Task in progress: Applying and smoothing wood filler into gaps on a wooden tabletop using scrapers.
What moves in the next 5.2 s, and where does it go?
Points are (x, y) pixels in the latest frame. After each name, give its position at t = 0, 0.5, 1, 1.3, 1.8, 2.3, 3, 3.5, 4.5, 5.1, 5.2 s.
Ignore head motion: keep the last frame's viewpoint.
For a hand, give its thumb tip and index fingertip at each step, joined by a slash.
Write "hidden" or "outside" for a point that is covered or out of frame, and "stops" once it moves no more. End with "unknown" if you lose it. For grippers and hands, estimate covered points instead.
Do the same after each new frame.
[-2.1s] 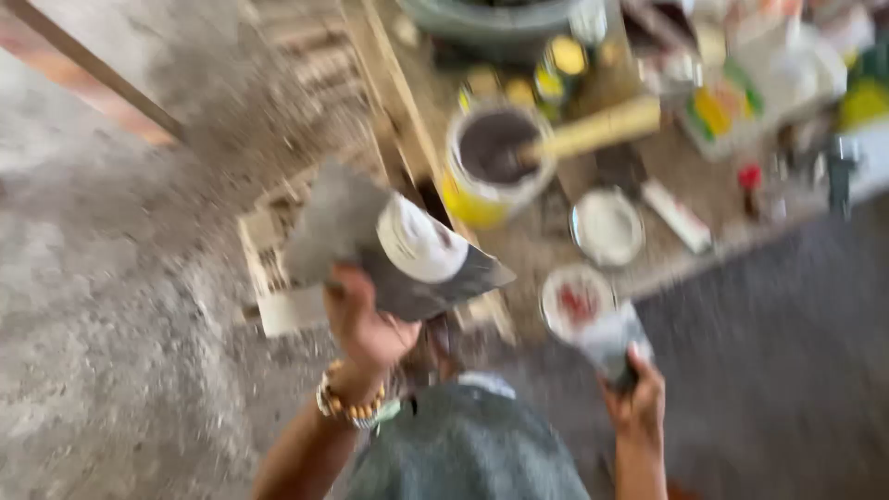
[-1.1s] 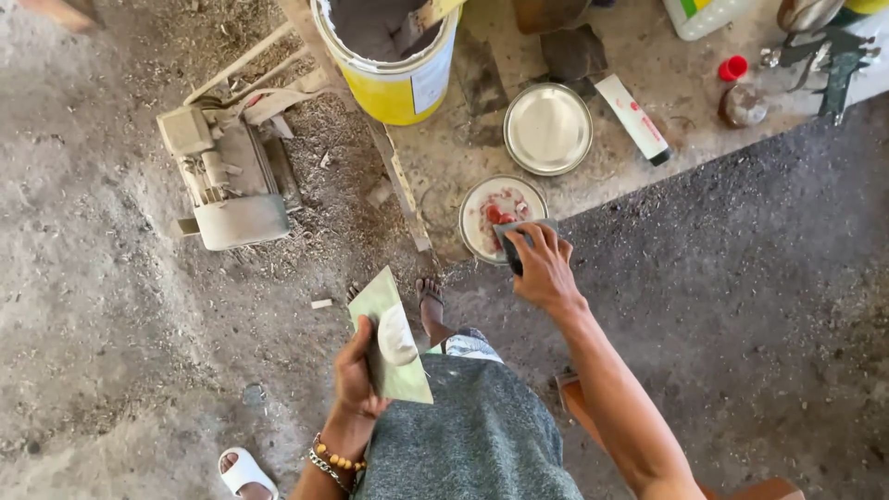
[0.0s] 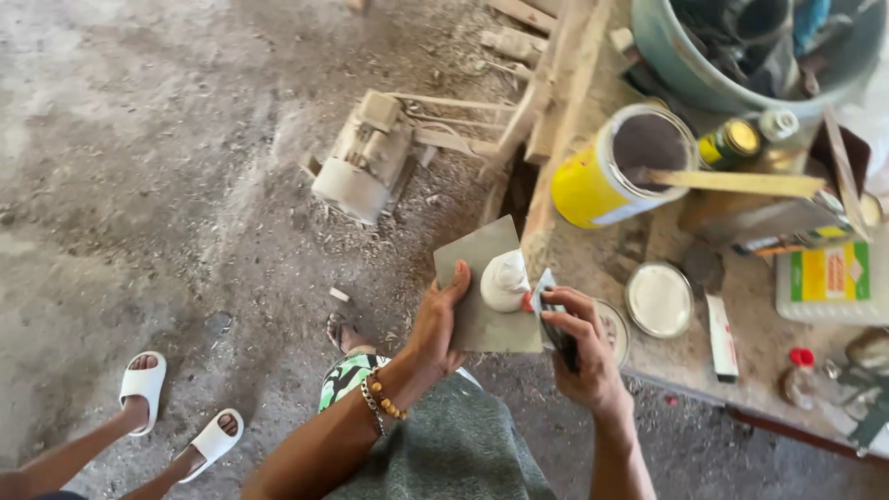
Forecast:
wide rectangular metal scraper: (489, 289) (287, 191) outside outside outside outside outside outside outside outside outside
small scraper with black grip: (553, 317) (325, 210) (131, 162) (39, 30) outside outside outside outside outside outside outside
left hand: (459, 260)/(478, 258) (259, 205)/(304, 205) outside outside outside outside outside outside outside outside outside
right hand: (555, 343)/(541, 314) (337, 248)/(284, 214) (184, 192)/(87, 166) (88, 54)/outside outside outside outside outside outside outside outside

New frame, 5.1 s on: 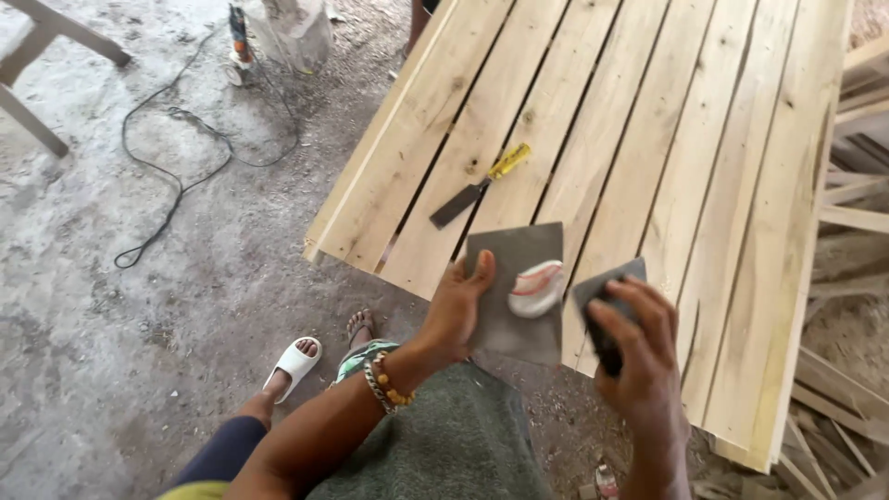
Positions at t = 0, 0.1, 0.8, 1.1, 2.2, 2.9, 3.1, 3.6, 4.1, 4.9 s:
wide rectangular metal scraper: (515, 292) (520, 282) (524, 300) (536, 268) (498, 270) (372, 284) (266, 304) (327, 295) (411, 301) (523, 262)
small scraper with black grip: (608, 311) (570, 307) (587, 314) (544, 324) (547, 321) (382, 225) (261, 239) (332, 222) (448, 232) (541, 294)
left hand: (485, 247)/(508, 254) (490, 256)/(511, 259) (494, 277)/(513, 276) (517, 272)/(530, 248) (457, 229)/(488, 234) (328, 269)/(368, 268) (202, 305)/(248, 285) (254, 278)/(295, 263) (371, 261)/(400, 259) (512, 270)/(514, 274)
right hand: (585, 335)/(577, 300) (566, 346)/(557, 309) (573, 326)/(576, 297) (532, 358)/(515, 321) (530, 339)/(528, 314) (463, 199)/(418, 182) (401, 179)/(409, 145) (390, 262)/(385, 228) (503, 288)/(473, 246) (532, 341)/(531, 291)

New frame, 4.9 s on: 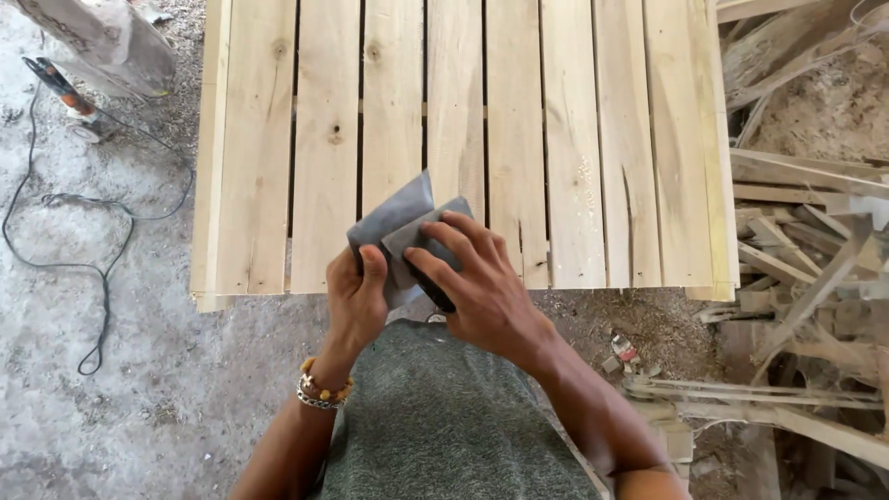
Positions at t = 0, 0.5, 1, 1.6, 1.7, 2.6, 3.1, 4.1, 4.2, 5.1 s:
wide rectangular metal scraper: (390, 229) (369, 236) (399, 271) (386, 265) (401, 275) (346, 259) (396, 262) (370, 251) (361, 245) (367, 252)
small scraper with black grip: (429, 250) (429, 279) (478, 242) (439, 294) (460, 269) (461, 322) (468, 274) (429, 291) (422, 295) (438, 293)
left hand: (373, 247)/(394, 242) (337, 246)/(345, 271) (342, 248)/(389, 248) (331, 248)/(370, 233) (344, 250)/(379, 245) (286, 261)/(327, 242) (360, 254)/(396, 255) (348, 276)/(370, 222) (327, 278)/(353, 225) (306, 250)/(352, 230)
right hand: (446, 297)/(412, 254) (429, 326)/(392, 296) (480, 272)/(460, 256) (430, 327)/(418, 312) (456, 288)/(441, 282) (446, 345)/(430, 330) (494, 317)/(437, 297) (443, 323)/(396, 307) (446, 329)/(402, 318) (434, 315)/(402, 311)

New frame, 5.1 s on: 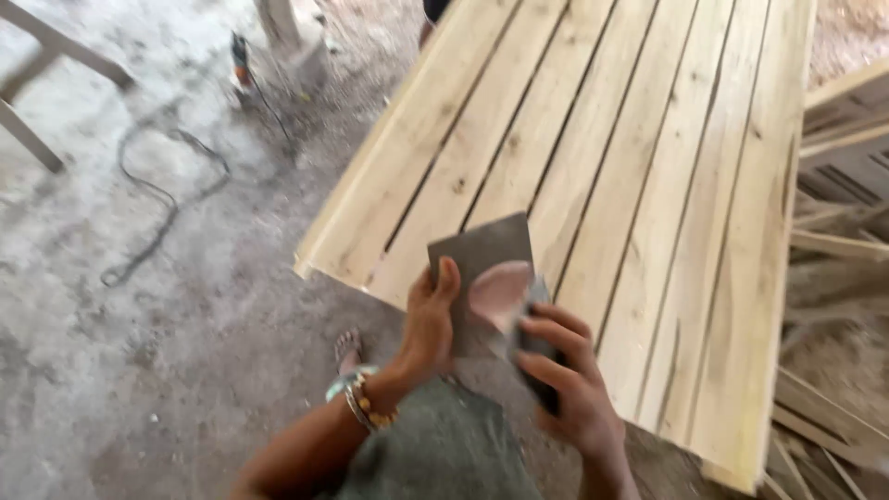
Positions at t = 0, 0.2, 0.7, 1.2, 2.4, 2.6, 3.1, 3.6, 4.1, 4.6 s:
wide rectangular metal scraper: (483, 282) (494, 300) (513, 277) (483, 306) (512, 284) (490, 281) (494, 323) (490, 307) (518, 300) (466, 276)
small scraper with black grip: (532, 340) (557, 324) (516, 339) (547, 318) (516, 341) (510, 352) (603, 342) (538, 360) (531, 348) (550, 373)
left hand: (445, 258)/(475, 261) (450, 255)/(482, 265) (489, 287)/(508, 258) (445, 263)/(477, 271) (486, 298)/(507, 264) (455, 291)/(483, 266) (458, 276)/(482, 292) (447, 279)/(479, 276) (495, 318)/(514, 282) (427, 250)/(457, 251)
right hand: (514, 359)/(502, 340) (549, 320)/(552, 307) (499, 367)/(483, 337) (536, 325)/(544, 308) (508, 381)/(486, 346) (504, 390)/(484, 359) (577, 352)/(578, 328) (513, 381)/(531, 369) (519, 370)/(502, 342) (514, 390)/(530, 370)

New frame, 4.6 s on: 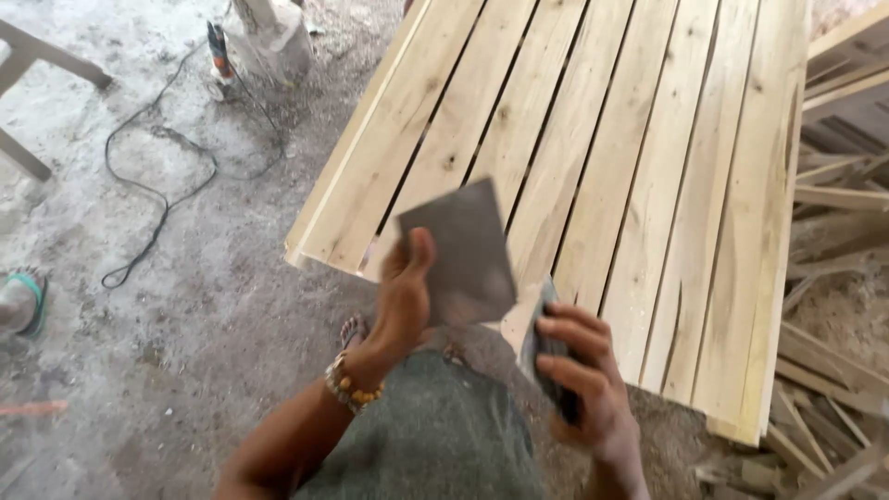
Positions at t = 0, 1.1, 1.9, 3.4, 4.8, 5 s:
wide rectangular metal scraper: (458, 254) (534, 312) (535, 307) (565, 207) (620, 271) (621, 281)
small scraper with black grip: (549, 347) (611, 352) (586, 366) (617, 329) (638, 298) (607, 307)
left hand: (415, 231)/(448, 229) (510, 277)/(529, 289) (520, 263)/(526, 285) (573, 170)/(582, 195) (649, 254)/(625, 273) (644, 269)/(622, 279)
right hand: (513, 366)/(527, 346) (588, 363)/(602, 336) (545, 392)/(587, 374) (582, 333)/(607, 308) (604, 301)/(640, 279) (581, 328)/(604, 288)

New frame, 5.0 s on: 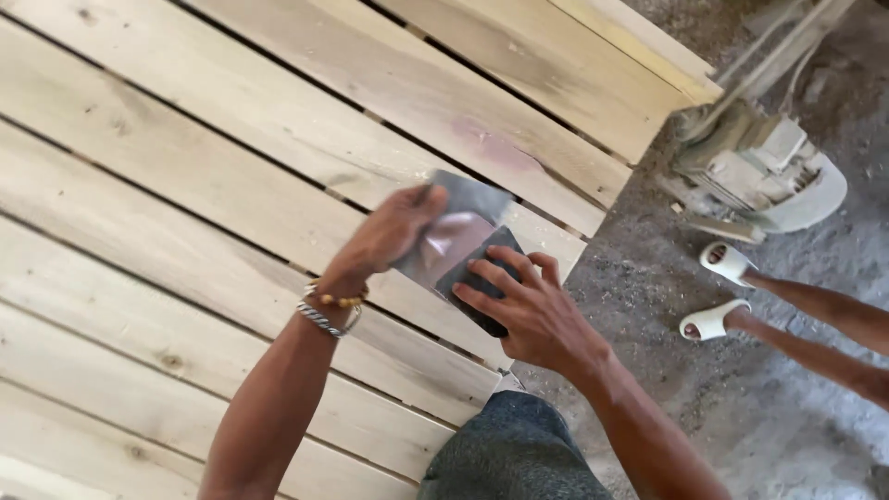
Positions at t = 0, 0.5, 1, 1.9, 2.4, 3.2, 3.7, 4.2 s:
wide rectangular metal scraper: (450, 233) (380, 212) (402, 238) (405, 257) (388, 261) (399, 276) (480, 289) (481, 268)
small scraper with black grip: (485, 281) (545, 202) (564, 233) (525, 179) (494, 167) (513, 213) (554, 284) (624, 252)
left hand: (437, 198)/(446, 218) (340, 175)/(369, 175) (365, 208)/(392, 208) (368, 224)/(398, 225) (349, 229)/(380, 230) (358, 250)/(390, 244) (444, 250)/(483, 251) (449, 225)/(483, 236)
right hand: (507, 329)/(459, 291) (487, 223)/(529, 187) (510, 248)/(546, 213) (456, 199)/(506, 158) (424, 189)/(475, 146) (494, 220)/(514, 200) (541, 311)/(534, 275) (612, 276)/(630, 238)

